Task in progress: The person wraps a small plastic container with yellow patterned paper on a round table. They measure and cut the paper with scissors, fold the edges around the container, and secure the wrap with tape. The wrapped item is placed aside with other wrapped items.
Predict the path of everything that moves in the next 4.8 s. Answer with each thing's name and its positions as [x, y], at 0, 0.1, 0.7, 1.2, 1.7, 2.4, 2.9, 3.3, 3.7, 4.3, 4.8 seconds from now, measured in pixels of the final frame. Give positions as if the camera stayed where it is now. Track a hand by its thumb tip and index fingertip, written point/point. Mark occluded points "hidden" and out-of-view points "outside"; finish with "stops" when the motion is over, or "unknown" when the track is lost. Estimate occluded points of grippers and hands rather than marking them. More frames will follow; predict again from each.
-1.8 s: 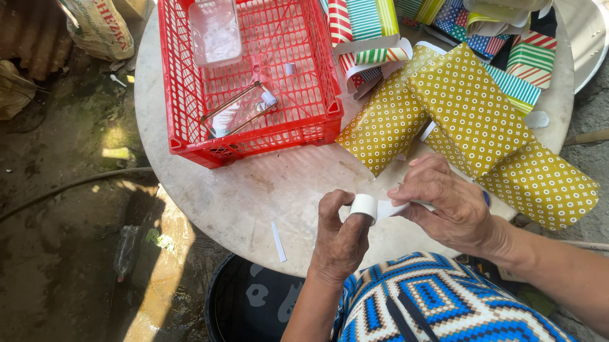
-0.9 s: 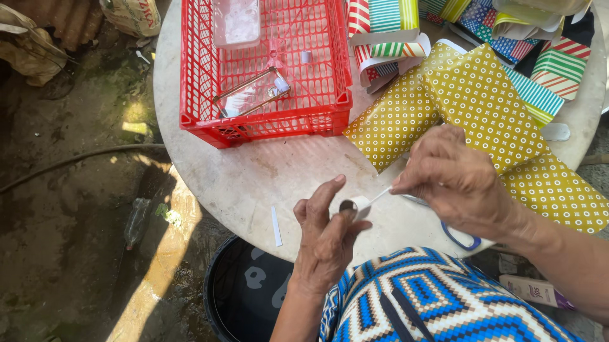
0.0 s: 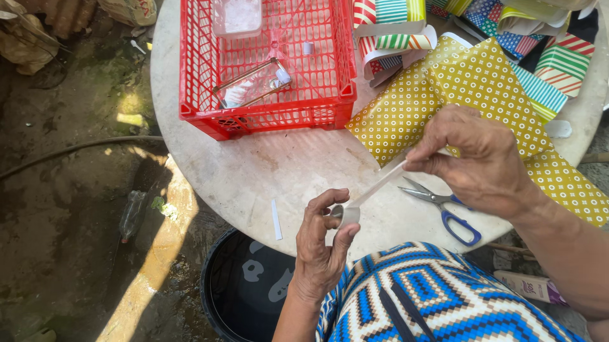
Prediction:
small white tape roll: [345, 216] [332, 210] [335, 199] [324, 168] [326, 167] [328, 170] [328, 167] [332, 166] [333, 165] [335, 172] [308, 213]
blue-handled scissors: [438, 199] [438, 199] [438, 199] [438, 199] [438, 199] [441, 201] [446, 218] [420, 145] [384, 110] [377, 116] [387, 148]
left hand: [358, 225]/[340, 224] [345, 213]/[329, 219] [343, 194]/[325, 193] [326, 159]/[314, 158] [327, 160]/[316, 157] [327, 158]/[323, 154] [327, 154]/[331, 158] [330, 152]/[336, 160] [333, 151]/[338, 157] [335, 158]/[340, 164] [319, 197]/[321, 208]
right hand: [405, 176]/[413, 165] [413, 196]/[414, 193] [359, 122]/[358, 100] [322, 98]/[324, 91] [321, 93]/[315, 71] [458, 230]/[462, 204] [459, 234]/[460, 228] [445, 169]/[442, 160] [409, 128]/[404, 131] [404, 132]/[405, 133] [421, 163]/[405, 179]

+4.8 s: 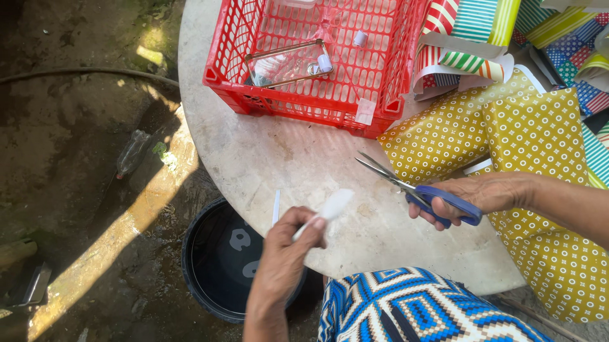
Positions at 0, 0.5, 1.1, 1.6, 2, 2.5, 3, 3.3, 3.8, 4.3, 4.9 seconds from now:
small white tape roll: [304, 231] [305, 140] [321, 149] stops
blue-handled scissors: [409, 189] [405, 218] [399, 191] [350, 35] [322, 51] [347, 33] [403, 148] [378, 138] [372, 144] [371, 140] [373, 148]
left hand: [320, 219]/[320, 228] [318, 128]/[319, 128] [329, 137]/[331, 136] stops
right hand: [441, 213]/[418, 217] [436, 245]/[407, 250] [418, 226]/[403, 218] [356, 84]/[368, 62] [335, 101]/[346, 75] [349, 83]/[369, 67] [422, 177]/[427, 174] [391, 164]/[403, 164] [385, 167]/[393, 165] [387, 162]/[392, 168] [391, 161]/[386, 178]

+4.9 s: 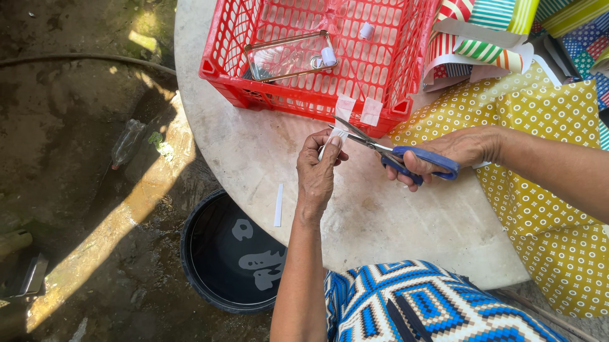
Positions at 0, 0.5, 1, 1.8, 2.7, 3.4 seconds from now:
small white tape roll: [326, 150] [319, 152] [318, 152] [316, 154] [346, 234] [338, 198]
blue-handled scissors: [386, 151] [393, 160] [370, 152] [364, 147] [385, 174] [385, 119]
left hand: [336, 139]/[338, 137] [330, 141]/[332, 145] [330, 140]/[330, 146] [328, 144]/[327, 149] [362, 226]/[357, 228] [347, 214]/[347, 195]
right hand: [405, 166]/[397, 181] [412, 188]/[406, 189] [388, 174]/[395, 176] [379, 167]/[399, 171] [369, 222]/[374, 200] [355, 171]/[367, 146]

